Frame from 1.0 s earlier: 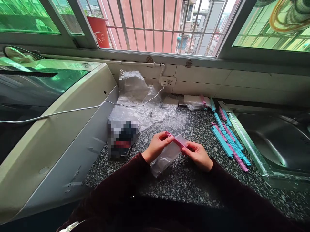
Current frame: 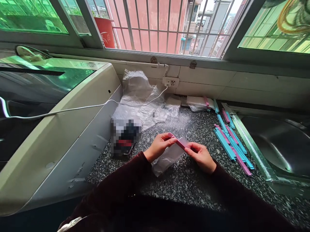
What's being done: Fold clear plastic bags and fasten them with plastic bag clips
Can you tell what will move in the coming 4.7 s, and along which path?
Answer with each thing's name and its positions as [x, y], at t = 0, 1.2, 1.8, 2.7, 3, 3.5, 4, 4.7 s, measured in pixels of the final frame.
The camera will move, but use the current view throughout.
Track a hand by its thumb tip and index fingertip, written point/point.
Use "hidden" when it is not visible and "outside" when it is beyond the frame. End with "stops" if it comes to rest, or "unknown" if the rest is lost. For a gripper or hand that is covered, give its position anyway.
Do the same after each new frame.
clear plastic bag: [170, 157] [188, 135] [206, 101] stops
pink bag clip: [179, 143] [194, 124] [219, 104] [213, 107] stops
clear plastic bag: [173, 103] [173, 103] [173, 103] [173, 105] [171, 105] [170, 101] [178, 124] [182, 137]
left hand: [178, 138]/[174, 143] [184, 146]/[179, 148] [192, 104]/[192, 103] [142, 111]/[141, 112] [161, 111]/[162, 105] [160, 99]/[158, 103] [177, 121]/[173, 120] [174, 130]/[173, 130]
right hand: [184, 148]/[184, 151] [200, 132]/[200, 134] [213, 100]/[218, 103] [178, 108]/[177, 110] [177, 100]/[176, 101] [177, 107]/[177, 108] [187, 129]/[188, 132] [202, 145]/[201, 144]

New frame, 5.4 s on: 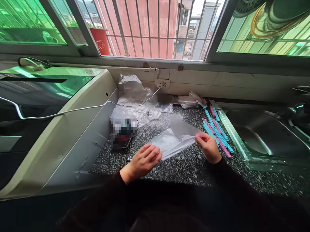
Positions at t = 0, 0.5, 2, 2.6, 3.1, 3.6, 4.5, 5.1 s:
clear plastic bag: [174, 139] [177, 149] [181, 151] [179, 135] [174, 130] [160, 130] [164, 127] [164, 131]
left hand: [156, 157]/[163, 155] [159, 167]/[160, 166] [166, 151]/[166, 153] [174, 128]/[171, 125] [171, 125]/[170, 125] [158, 114]/[156, 116] [155, 107]/[152, 111] [150, 113]/[155, 119]
right hand: [195, 136]/[196, 139] [201, 151]/[201, 147] [186, 166]/[188, 152] [180, 124]/[180, 127] [173, 123]/[177, 128] [183, 121]/[179, 114] [177, 136]/[178, 136] [178, 135]/[180, 138]

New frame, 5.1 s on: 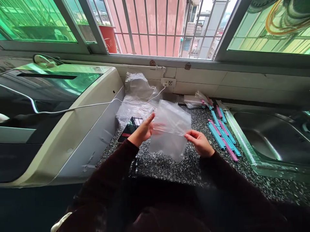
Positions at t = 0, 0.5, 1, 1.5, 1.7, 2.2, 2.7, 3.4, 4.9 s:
clear plastic bag: [170, 130] [172, 133] [179, 128] [176, 133] [173, 134] [177, 129] [175, 132] [177, 134] [181, 138]
left hand: [157, 112]/[162, 118] [163, 126]/[158, 118] [165, 125]/[166, 120] [165, 125]/[163, 126] [164, 124]/[162, 125] [166, 129]/[166, 129] [166, 128]/[164, 128] [158, 126]/[162, 129] [182, 142]/[182, 140]
right hand: [184, 136]/[185, 138] [188, 133]/[189, 135] [195, 128]/[194, 122] [192, 130]/[193, 129] [185, 136]/[187, 136] [188, 133]/[190, 134] [188, 133]/[190, 134] [196, 131]/[196, 133] [193, 132]/[194, 134]

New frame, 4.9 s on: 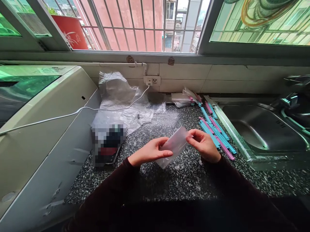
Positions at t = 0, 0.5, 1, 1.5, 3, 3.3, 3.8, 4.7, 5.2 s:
clear plastic bag: [172, 147] [167, 148] [166, 156] [172, 155] [165, 149] [165, 150] [160, 146] [158, 151] [160, 154]
pink bag clip: [208, 108] [208, 108] [208, 108] [208, 108] [208, 105] [208, 101] [173, 130] [164, 132] [167, 140]
left hand: [173, 153]/[174, 147] [170, 140]/[169, 142] [168, 139]/[167, 143] [174, 158]/[165, 164] [167, 140]/[164, 144] [167, 140]/[164, 143] [163, 136]/[160, 137] [156, 129]/[156, 133] [166, 137]/[165, 141]
right hand: [185, 138]/[187, 140] [171, 147]/[176, 149] [172, 148]/[172, 144] [180, 138]/[183, 141] [206, 110]/[210, 111] [208, 108]/[210, 110] [180, 139]/[180, 139] [177, 143]/[178, 137] [176, 147]/[175, 140]

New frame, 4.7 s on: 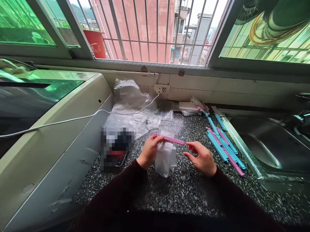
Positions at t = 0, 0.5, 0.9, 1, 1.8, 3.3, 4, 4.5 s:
clear plastic bag: [165, 158] [168, 161] [169, 161] [169, 162] [169, 166] [169, 161] [168, 160] [170, 156]
pink bag clip: [172, 140] [175, 148] [177, 145] [177, 145] [175, 146] [191, 148] [191, 147] [198, 142]
left hand: [165, 136]/[164, 140] [175, 144]/[172, 148] [176, 149]/[175, 148] [175, 149]/[175, 148] [167, 137]/[168, 149] [163, 135]/[166, 144] [163, 135]/[168, 144] [174, 144]/[173, 141]
right hand: [184, 151]/[185, 146] [184, 156]/[183, 149] [187, 152]/[184, 149] [187, 152]/[183, 149] [184, 153]/[179, 150] [193, 151]/[191, 148] [190, 149]/[190, 147] [195, 142]/[196, 142]

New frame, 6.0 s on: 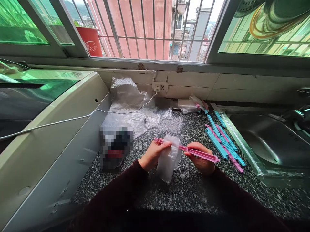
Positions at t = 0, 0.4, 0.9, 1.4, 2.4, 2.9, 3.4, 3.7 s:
clear plastic bag: [168, 159] [169, 160] [169, 160] [170, 162] [171, 163] [173, 163] [176, 161] [174, 160]
pink bag clip: [186, 150] [183, 150] [177, 151] [180, 154] [176, 151] [177, 150] [180, 152] [177, 148]
left hand: [172, 143]/[172, 146] [174, 144]/[173, 148] [176, 146]/[174, 149] [176, 148]/[173, 154] [179, 148]/[175, 153] [176, 149]/[175, 147] [183, 159]/[179, 143] [180, 152]/[176, 146]
right hand: [185, 153]/[187, 150] [188, 155]/[186, 149] [184, 153]/[184, 143] [184, 147]/[184, 148] [185, 147]/[185, 151] [185, 144]/[187, 149] stops

